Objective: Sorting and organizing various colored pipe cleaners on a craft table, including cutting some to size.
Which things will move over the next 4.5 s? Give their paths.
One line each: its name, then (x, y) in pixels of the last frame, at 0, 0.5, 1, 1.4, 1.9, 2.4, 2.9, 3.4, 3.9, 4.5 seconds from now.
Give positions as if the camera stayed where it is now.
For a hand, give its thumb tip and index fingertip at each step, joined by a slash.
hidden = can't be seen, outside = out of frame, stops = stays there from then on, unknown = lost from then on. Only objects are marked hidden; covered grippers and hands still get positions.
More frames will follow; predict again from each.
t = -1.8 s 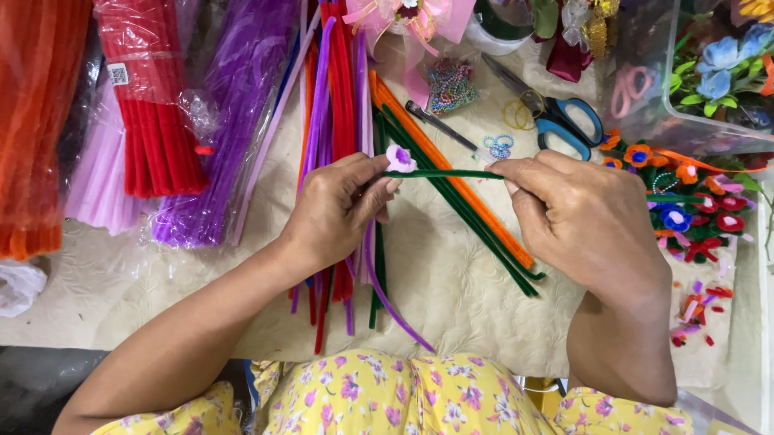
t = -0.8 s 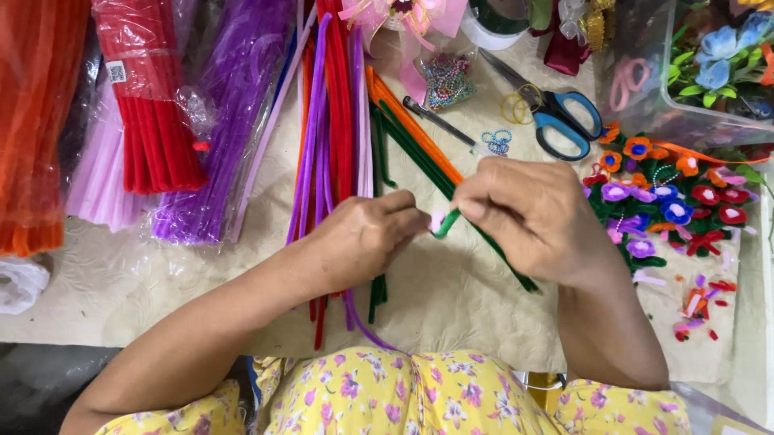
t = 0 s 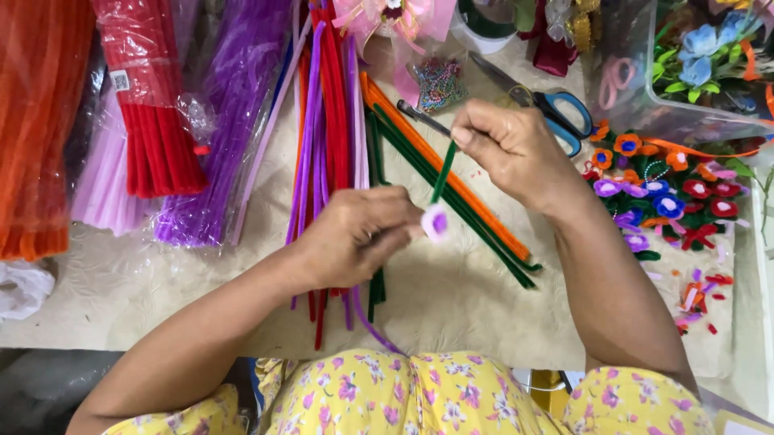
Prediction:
lilac pipe cleaner flower with purple tail: (437, 222) (447, 148) (478, 167) (465, 179) (466, 150) (496, 188) (478, 173) (463, 159) (474, 146) (453, 148)
green pipe cleaner flower stem: (447, 163) (445, 212) (465, 167) (450, 205) (446, 185) (478, 191) (465, 201) (443, 189) (454, 149) (437, 176)
left hand: (418, 227)/(421, 235) (429, 158)/(431, 152) (449, 181)/(460, 178) (437, 177)/(439, 177) (434, 160)/(441, 155) (461, 197)/(465, 195) (450, 199)/(452, 201) (430, 169)/(430, 175) (433, 159)/(437, 158) (436, 156)/(447, 159)
right hand: (454, 138)/(456, 156) (473, 235)/(468, 243) (469, 164)/(469, 177) (455, 226)/(462, 236) (450, 204)/(449, 209) (467, 174)/(468, 193) (475, 197)/(484, 212) (448, 208)/(449, 215) (448, 167)/(453, 179) (434, 181)/(438, 212)

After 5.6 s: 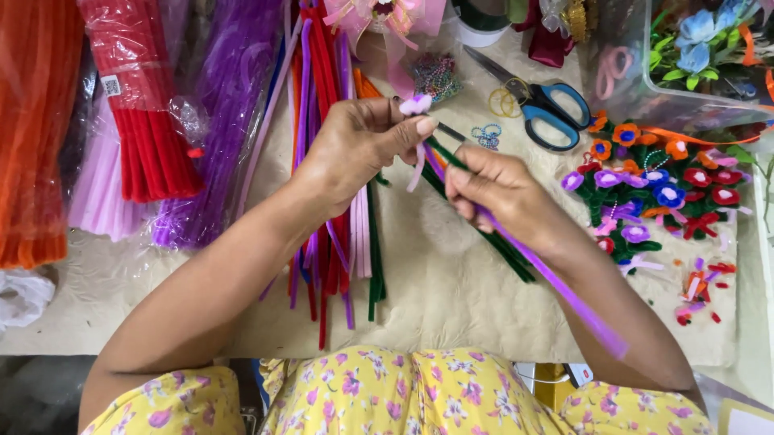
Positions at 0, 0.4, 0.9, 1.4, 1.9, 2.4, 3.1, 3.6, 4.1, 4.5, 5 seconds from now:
lilac pipe cleaner flower with purple tail: (416, 108) (416, 126) (382, 152) (399, 127) (391, 159) (388, 155) (396, 165) (402, 171) (397, 160) stops
green pipe cleaner flower stem: (450, 157) (449, 166) (421, 187) (434, 168) (421, 180) (442, 199) (449, 188) (430, 201) (471, 184) (480, 189) (468, 174)
green pipe cleaner: (410, 147) (410, 147) (410, 147) (410, 147) (410, 147) (410, 147) (410, 147) (410, 147) (527, 99) (708, 107) (675, 94)
loose red, purple and pink pipe cleaners: (314, 127) (314, 162) (308, 155) (305, 149) stops
left hand: (435, 123)/(425, 131) (358, 183)/(354, 132) (362, 164)/(363, 137) (379, 171)/(380, 154) (394, 181)/(384, 188) (397, 179)/(385, 190) (397, 187)/(386, 192) (400, 193)/(393, 196) (395, 185)/(384, 184) (405, 175)/(388, 164) (497, 189)/(540, 141)
right hand: (454, 175)/(455, 196) (445, 178)/(442, 191) (420, 200)/(420, 191) (433, 183)/(424, 187) (433, 184)/(431, 193) (461, 183)/(449, 205) (454, 169)/(445, 183) (440, 194)/(447, 184) (525, 118)/(518, 112) outside/(739, 60) (664, 66)/(688, 59)

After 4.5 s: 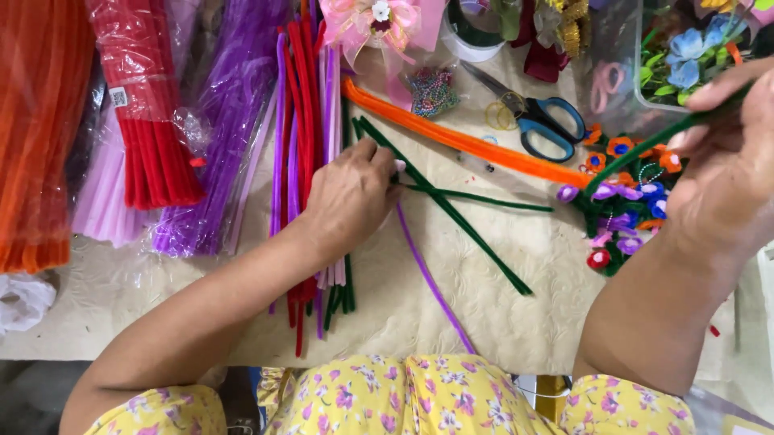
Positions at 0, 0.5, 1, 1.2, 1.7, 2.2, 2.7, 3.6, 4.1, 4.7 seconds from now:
green pipe cleaner flower stem: (475, 198) (466, 178) stops
green pipe cleaner: (689, 121) (647, 107) (558, 121) (512, 144) (470, 126) (470, 117) (467, 122) (447, 106) (441, 100) (435, 101)
blue-handled scissors: (528, 111) (528, 111) (528, 111) (528, 111) (528, 111) (528, 111) (528, 111) (528, 111) (528, 111) (539, 96)
left hand: (403, 185)/(386, 173) (493, 199)/(533, 152) (481, 181)/(498, 183) (451, 121)/(463, 123) (427, 86)/(447, 105) (416, 80)/(456, 79) (425, 86)/(453, 87) (392, 57)/(414, 81) (382, 54)/(408, 76) (379, 51)/(406, 77)
right hand: (763, 73)/(724, 76) (651, 81)/(673, 74) (566, 88)/(572, 72) (534, 106)/(529, 88) (498, 124)/(483, 109) (516, 117)/(495, 100) (517, 124)/(488, 105) (487, 135)/(502, 158) (568, 153)/(570, 122) (565, 137)/(579, 110)

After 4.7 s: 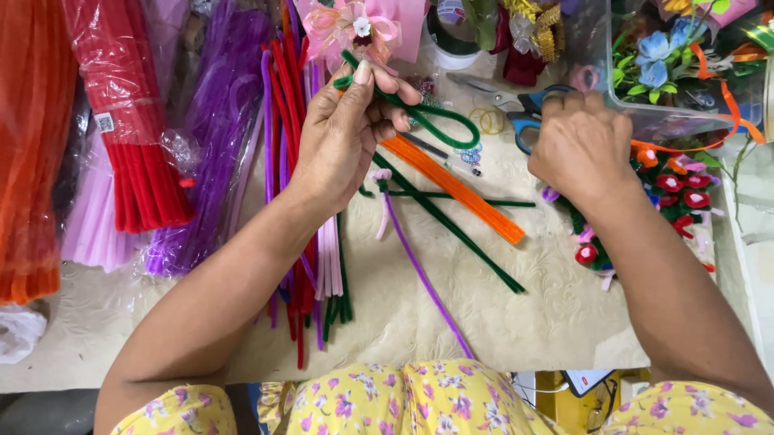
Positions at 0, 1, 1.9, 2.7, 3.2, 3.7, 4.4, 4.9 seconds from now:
green pipe cleaner: (421, 116) (424, 109) (477, 142) (479, 158) (425, 141) (421, 149) (421, 140) (414, 126)
blue-handled scissors: (520, 106) (529, 213) (540, 169) (545, 166) (525, 144) (499, 107) stops
left hand: (364, 69)/(392, 92) (381, 88)/(408, 104) (437, 145)/(466, 162) (446, 156)/(469, 181) (414, 107)/(437, 114) (410, 103)/(430, 114) (406, 105)/(423, 113) (419, 112)/(430, 116)
right hand: (547, 140)/(559, 114) (580, 245)/(502, 278) (591, 192)/(506, 228) (586, 180)/(528, 210) (517, 172)/(540, 172) (505, 144)/(530, 115) (443, 171)/(437, 174) (457, 141)/(444, 158)

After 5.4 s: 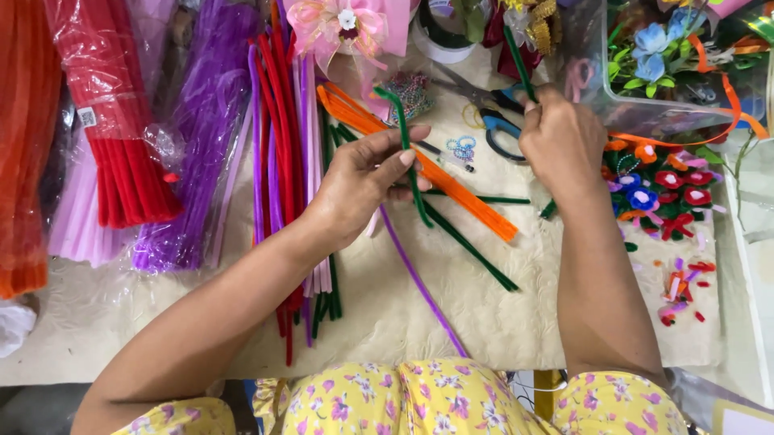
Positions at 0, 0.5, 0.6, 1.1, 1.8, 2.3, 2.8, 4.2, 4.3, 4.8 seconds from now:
green pipe cleaner: (406, 151) (398, 166) (405, 171) (430, 187) (426, 224) (429, 214) (424, 193) (424, 174) (424, 173) (424, 189)
cut green pipe cleaner piece: (527, 82) (444, 142) stops
left hand: (411, 155)/(422, 132) (404, 177)/(410, 152) (409, 183)/(415, 162) (427, 208)/(431, 218) (416, 189)/(427, 204) (414, 210)/(421, 202) (404, 204)/(423, 179) (408, 185)/(414, 168) (410, 186)/(417, 168) (415, 193)/(425, 193)
right hand: (527, 108)/(530, 111) (493, 176)/(486, 159) (466, 172)/(453, 156) (433, 172)/(422, 174) (438, 213)/(446, 222) (447, 208)/(451, 213) (447, 190)/(459, 190) (441, 157)/(430, 159) (441, 157)/(436, 166) (427, 173)/(434, 187)

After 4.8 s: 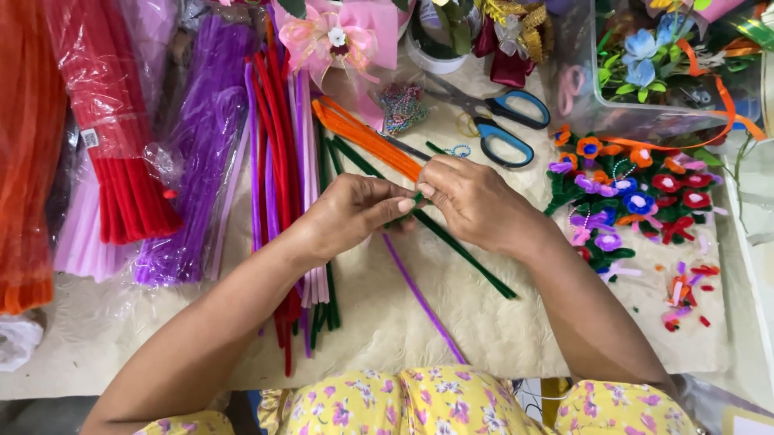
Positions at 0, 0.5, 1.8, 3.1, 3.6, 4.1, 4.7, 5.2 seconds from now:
green pipe cleaner: (417, 198) (421, 167) (399, 144) (425, 172) (412, 155) (413, 148) (426, 96) (416, 101)
blue-handled scissors: (484, 111) (481, 113) (450, 216) (459, 185) (491, 140) (477, 121) (486, 155) (486, 155)
short green pipe cleaner piece: hidden hidden hidden hidden hidden hidden (449, 113) (428, 107)
left hand: (408, 203)/(419, 202) (413, 182)/(417, 179) (389, 162)/(393, 154) (410, 182)/(419, 170) (405, 167)/(407, 161) (409, 163)/(409, 160) (423, 114)/(429, 109) (418, 117)/(421, 111)
right hand: (419, 183)/(427, 196) (503, 146)/(510, 107) (487, 234)/(432, 263) (478, 196)/(446, 224) (491, 164)/(528, 155) (486, 153)/(515, 120) (448, 106)/(458, 105) (430, 101)/(444, 106)

